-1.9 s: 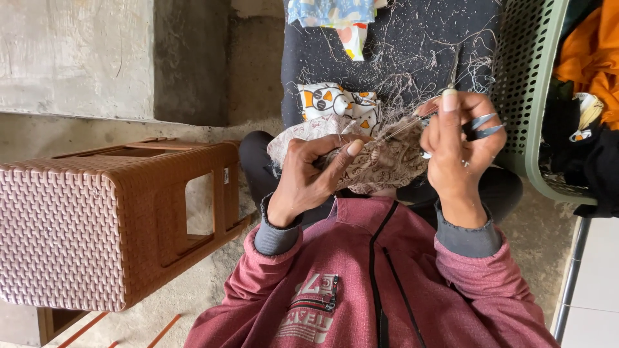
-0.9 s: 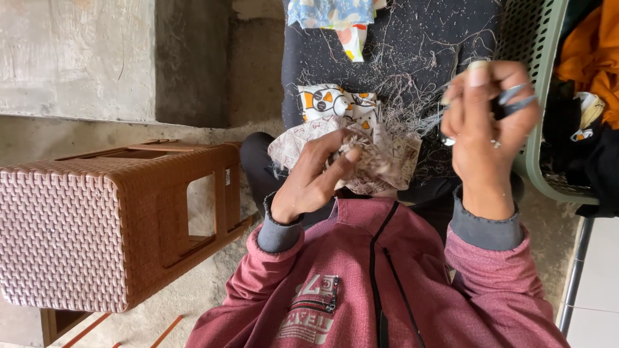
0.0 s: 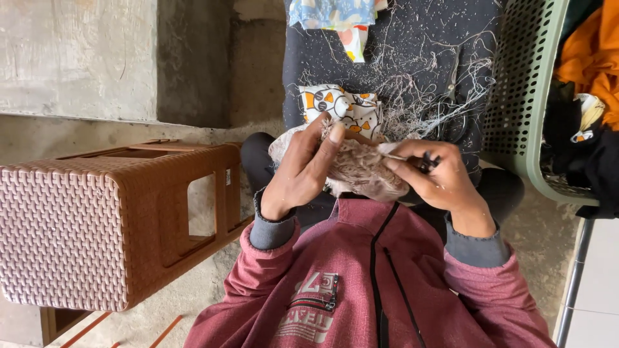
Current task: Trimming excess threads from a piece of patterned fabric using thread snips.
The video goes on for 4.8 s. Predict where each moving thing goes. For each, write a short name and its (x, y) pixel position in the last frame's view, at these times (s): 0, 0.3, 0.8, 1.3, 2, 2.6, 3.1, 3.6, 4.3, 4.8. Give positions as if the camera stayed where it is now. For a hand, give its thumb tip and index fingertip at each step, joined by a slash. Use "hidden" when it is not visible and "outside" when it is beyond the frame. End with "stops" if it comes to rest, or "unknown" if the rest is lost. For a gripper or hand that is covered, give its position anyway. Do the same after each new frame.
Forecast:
beige and brown patterned fabric: (358, 164) (359, 160) (351, 154) (356, 166) (355, 171) (352, 161) (350, 161) (353, 165) stops
black and white thread snips: (424, 162) (453, 168) (449, 193) (430, 166) (426, 170) (442, 161) (424, 162) (432, 167) (429, 153) (441, 155)
left hand: (343, 137)/(352, 145) (347, 138)/(344, 120) (362, 167)/(327, 97) (381, 199)/(360, 100) (375, 210)/(356, 119) (384, 181)/(368, 135) (376, 183)/(364, 122) (378, 202)/(358, 138) (388, 201)/(376, 139) (334, 130)/(318, 161)
right hand: (388, 160)/(386, 166) (416, 158)/(414, 164) (399, 194)/(410, 200) (372, 177)/(379, 170) (386, 188)/(391, 185) (421, 173)/(413, 176) (374, 177)/(376, 165) (389, 181)/(395, 179) (374, 163)/(381, 168) (392, 164)/(392, 166)

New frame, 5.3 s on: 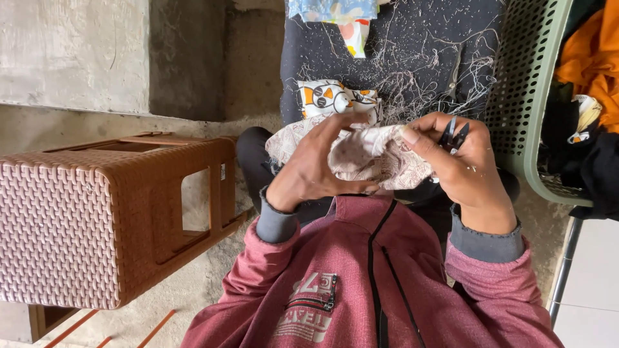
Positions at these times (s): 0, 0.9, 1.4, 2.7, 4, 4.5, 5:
beige and brown patterned fabric: (368, 157) (368, 160) (361, 162) (380, 217) (370, 158) (365, 154) (367, 150)
black and white thread snips: (450, 140) (464, 166) (470, 192) (450, 260) (448, 197) (454, 189) (522, 164)
left hand: (375, 192)/(368, 119) (332, 119)/(318, 154) (386, 183)/(333, 106) (419, 241)/(383, 200) (402, 182)/(368, 129) (390, 170)/(355, 127) (366, 161)/(308, 104)
right hand: (405, 131)/(403, 141) (415, 162)/(413, 164) (413, 195)/(419, 196) (443, 244)/(442, 208) (451, 161)/(460, 130) (462, 149)/(482, 121) (550, 135)/(564, 105)

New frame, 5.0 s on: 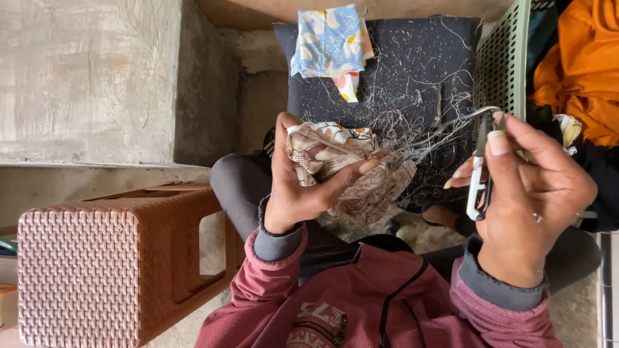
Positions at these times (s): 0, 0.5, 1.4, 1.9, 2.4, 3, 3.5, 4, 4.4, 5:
beige and brown patterned fabric: (350, 164) (354, 155) (351, 158) (354, 165) (365, 170) (362, 170) (366, 172) (358, 172) (348, 163) (353, 168)
black and white thread snips: (480, 166) (438, 163) (442, 190) (416, 172) (426, 171) (438, 169) (436, 156) (439, 156) (446, 170) (459, 176)
left hand: (353, 177)/(298, 130) (380, 160)/(336, 131) (388, 174)/(343, 152) (387, 177)/(342, 153) (388, 184)/(361, 155) (394, 186)/(362, 156) (398, 193)/(365, 163) (393, 187)/(353, 154) (377, 168)/(345, 143) (383, 179)/(332, 143)
right hand: (493, 140)/(502, 116) (394, 175)/(393, 122) (442, 175)/(418, 132) (407, 165)/(398, 137) (414, 152)/(406, 128) (393, 188)/(391, 172) (412, 167)/(409, 178) (410, 175)/(394, 167) (390, 189)/(384, 177) (407, 172)/(405, 175)

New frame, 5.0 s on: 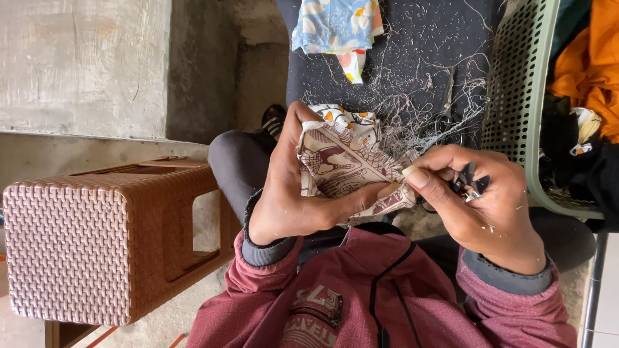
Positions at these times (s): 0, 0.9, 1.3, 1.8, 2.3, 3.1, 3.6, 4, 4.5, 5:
beige and brown patterned fabric: (351, 168) (358, 169) (365, 166) (358, 167) (364, 172) (361, 167) (355, 167) (361, 170) (373, 172) (368, 175)
black and white thread snips: (469, 184) (466, 176) (472, 172) (473, 178) (451, 179) (457, 158) (456, 155) (456, 147) (442, 150) (445, 157)
left hand: (384, 186)/(328, 142) (388, 196)/(364, 138) (395, 179)/(370, 171) (403, 186)/(353, 169) (400, 196)/(364, 167) (400, 180)/(382, 164) (400, 179)/(346, 169) (385, 155)/(381, 140) (372, 134)/(372, 152) (372, 138)/(371, 144)
right hand: (412, 174)/(409, 177) (412, 170)/(411, 183) (418, 161)/(413, 173) (493, 158)/(433, 120) (397, 194)/(405, 180) (397, 152)/(407, 154) (395, 151)/(403, 156) (392, 146)/(388, 155) (387, 171)/(397, 169) (393, 174)/(385, 169)

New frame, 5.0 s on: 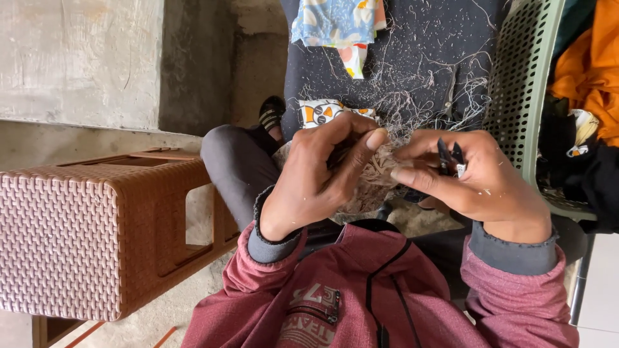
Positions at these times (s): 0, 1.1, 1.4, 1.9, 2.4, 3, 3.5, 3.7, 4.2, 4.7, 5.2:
black and white thread snips: (452, 159) (485, 183) (499, 192) (496, 188) (482, 200) (439, 203) (439, 201) (436, 197) (441, 184) (457, 170) (489, 140)
left hand: (379, 140)/(377, 145) (402, 192)/(390, 176) (408, 190)/(388, 179) (420, 210)/(379, 183) (416, 210)/(383, 177) (413, 192)/(377, 171) (413, 190)/(382, 170) (414, 190)/(382, 166) (412, 184)/(380, 163) (406, 186)/(367, 169) (399, 191)/(359, 170)
right hand: (397, 175)/(388, 170) (418, 191)/(419, 192) (425, 192)/(422, 183) (424, 188)/(423, 192) (483, 184)/(451, 127) (436, 190)/(417, 147) (434, 186)/(418, 148) (430, 182)/(417, 143) (432, 163)/(423, 125) (452, 136)/(447, 107) (485, 99)/(488, 80)

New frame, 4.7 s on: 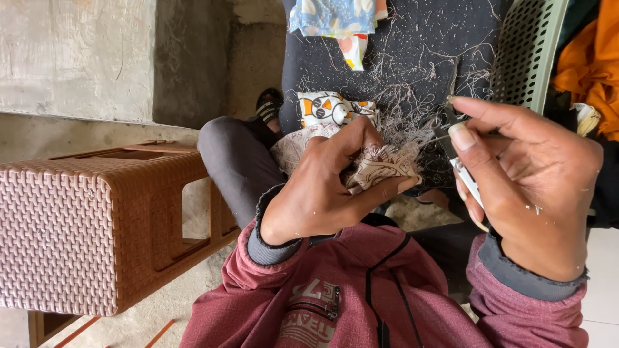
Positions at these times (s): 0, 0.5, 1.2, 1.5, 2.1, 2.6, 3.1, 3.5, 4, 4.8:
beige and brown patterned fabric: (379, 166) (376, 168) (376, 175) (374, 182) (375, 182) (376, 182) (372, 176) (373, 186) (371, 178) (370, 175)
black and white thread snips: (461, 166) (494, 135) (454, 163) (456, 171) (462, 161) (479, 156) (483, 155) (492, 147) (559, 114) (470, 169)
left hand: (409, 182)/(369, 165) (402, 188)/(361, 166) (403, 198)/(389, 169) (406, 211)/(381, 179) (401, 214)/(387, 180) (402, 214)/(388, 170) (407, 174)/(405, 178) (408, 190)/(412, 187) (399, 172)/(401, 173) (398, 174)/(411, 155)
right hand: (457, 130)/(452, 100) (491, 92)/(495, 72) (405, 185)/(392, 153) (398, 184)/(405, 192) (414, 160)/(426, 175) (434, 152)/(441, 168) (442, 145)/(435, 156) (456, 153)/(443, 167) (518, 69)/(529, 79) (406, 169)/(412, 174)

